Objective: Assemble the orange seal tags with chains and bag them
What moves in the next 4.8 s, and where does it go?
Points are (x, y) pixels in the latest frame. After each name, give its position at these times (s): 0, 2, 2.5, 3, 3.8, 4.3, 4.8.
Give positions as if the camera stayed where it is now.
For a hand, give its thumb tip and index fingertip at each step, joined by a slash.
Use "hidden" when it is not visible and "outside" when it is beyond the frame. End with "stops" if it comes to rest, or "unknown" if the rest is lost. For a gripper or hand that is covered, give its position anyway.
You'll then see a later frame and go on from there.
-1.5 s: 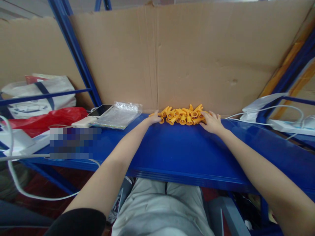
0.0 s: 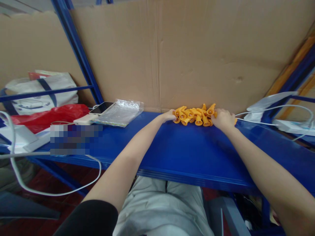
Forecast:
pile of orange plastic pieces: (196, 116) (205, 117) stops
clear plastic bag with colorful header: (120, 113) (120, 113) (122, 112) (148, 115) (150, 123) stops
right hand: (213, 115)/(213, 113) (187, 128)/(186, 126) (187, 128)/(186, 126) (188, 127)/(188, 125) (186, 123)/(184, 120) (184, 128)/(181, 122) (184, 127)/(184, 124)

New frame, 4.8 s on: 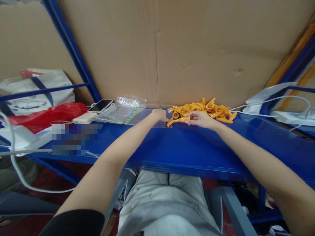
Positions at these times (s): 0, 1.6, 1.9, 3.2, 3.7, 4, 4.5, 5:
clear plastic bag with colorful header: (150, 119) (156, 113) (160, 113) (166, 121) (164, 119) (159, 117) (155, 118) (156, 119)
orange plastic leg-shaped piece: (179, 120) (158, 115) hidden (158, 121) (156, 120) (150, 120) stops
left hand: (172, 124)/(167, 117) (161, 100)/(160, 106) (171, 105)/(171, 108) (152, 114)/(151, 116) (152, 113)/(151, 115) (147, 111)/(145, 112) (141, 111)/(136, 101) (149, 113)/(146, 109)
right hand: (184, 122)/(183, 119) (164, 114)/(165, 111) (165, 114)/(165, 111) (165, 125)/(167, 120) (166, 125)/(163, 118) (169, 123)/(166, 120) (187, 109)/(183, 107) (176, 117)/(174, 113)

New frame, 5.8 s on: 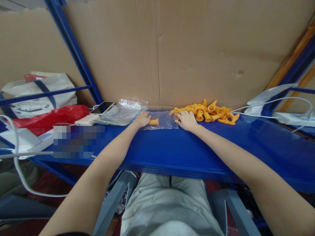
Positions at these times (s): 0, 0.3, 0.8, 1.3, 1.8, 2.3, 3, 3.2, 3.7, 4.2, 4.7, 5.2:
clear plastic bag with colorful header: (157, 120) (157, 120) (157, 120) (157, 120) (157, 120) (157, 122) (160, 126) (162, 126) (162, 124) (162, 122) stops
orange plastic leg-shaped piece: (150, 122) (150, 122) (150, 122) (150, 122) (150, 122) (149, 124) (152, 128) (154, 128) (155, 128) (154, 126) stops
orange plastic leg-shaped piece: hidden hidden (184, 110) (189, 107) (182, 114) (175, 119) (163, 121) (162, 122) (161, 119) (159, 119) stops
left hand: (150, 115)/(148, 112) (150, 115)/(149, 112) (150, 115)/(149, 112) (151, 116)/(151, 114) (152, 117)/(151, 114) (153, 119)/(151, 114) (155, 113)/(157, 112) stops
right hand: (176, 119)/(175, 115) (176, 119)/(179, 113) (185, 106)/(187, 107) (195, 94)/(196, 100) (188, 106)/(187, 106) (182, 118)/(181, 112) (169, 124)/(171, 123) (169, 125)/(170, 124) (167, 123)/(167, 123) (174, 116)/(170, 116) (182, 113)/(180, 116) (191, 119)/(190, 115)

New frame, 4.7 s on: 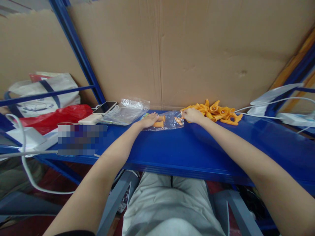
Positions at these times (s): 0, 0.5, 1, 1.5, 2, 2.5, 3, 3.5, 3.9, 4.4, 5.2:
clear plastic bag with colorful header: (162, 121) (162, 121) (162, 122) (163, 123) (166, 127) (166, 126) (165, 125) (164, 123) stops
orange plastic leg-shaped piece: hidden (197, 124) (203, 119) (183, 120) (179, 121) (179, 121) (173, 121) (171, 119) (168, 118) (168, 118) (165, 117)
left hand: (158, 116)/(158, 114) (158, 116)/(157, 114) (159, 117)/(158, 114) (161, 119)/(160, 115) (166, 121)/(165, 117) (164, 117)/(164, 115) (160, 111)/(162, 112) (156, 109)/(158, 112) (157, 109)/(159, 113) (159, 109)/(162, 116) (156, 109)/(159, 111)
right hand: (184, 113)/(182, 116) (193, 119)/(192, 115) (202, 116)/(201, 113) (188, 119)/(186, 121) (184, 123)/(184, 123) (184, 123)/(183, 123) (179, 122)/(176, 122) (181, 124)/(180, 128) (175, 119)/(177, 119) (175, 119)/(175, 118) (172, 117)/(174, 116)

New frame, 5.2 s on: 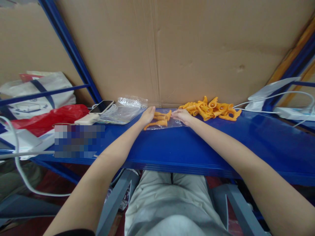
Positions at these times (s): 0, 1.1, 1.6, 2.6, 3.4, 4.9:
orange plastic leg-shaped piece: hidden hidden hidden (192, 102) (195, 100) (176, 119)
left hand: (154, 107)/(157, 109) (158, 116)/(159, 119) (159, 117)/(159, 119) (159, 116)/(159, 119) (159, 114)/(159, 115) (153, 110)/(154, 111)
right hand: (170, 115)/(172, 113) (167, 124)/(160, 119) (176, 112)/(169, 109) (191, 102)/(192, 99) (191, 101)/(192, 93) (183, 119)/(181, 120)

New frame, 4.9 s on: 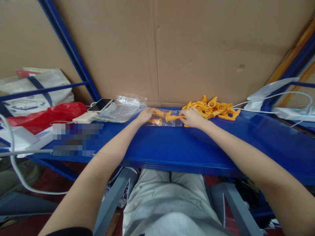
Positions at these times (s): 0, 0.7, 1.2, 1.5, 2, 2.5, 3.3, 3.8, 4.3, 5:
orange plastic leg-shaped piece: (175, 118) (170, 115) (167, 116) (165, 116) (163, 117) (162, 117) (160, 117) (159, 116) (159, 117) (165, 118)
orange plastic leg-shaped piece: (189, 125) (189, 125) (189, 125) (189, 125) (189, 125) (189, 125) (189, 125) (190, 114) (180, 115) (176, 114)
right hand: (182, 118)/(180, 119) (177, 116)/(175, 116) (176, 118)/(170, 116) (176, 119)/(171, 117) (176, 119)/(169, 120) (177, 121)/(167, 122) (187, 115)/(188, 115) (193, 116)/(194, 115) (184, 116)/(183, 115) (179, 116)/(179, 116)

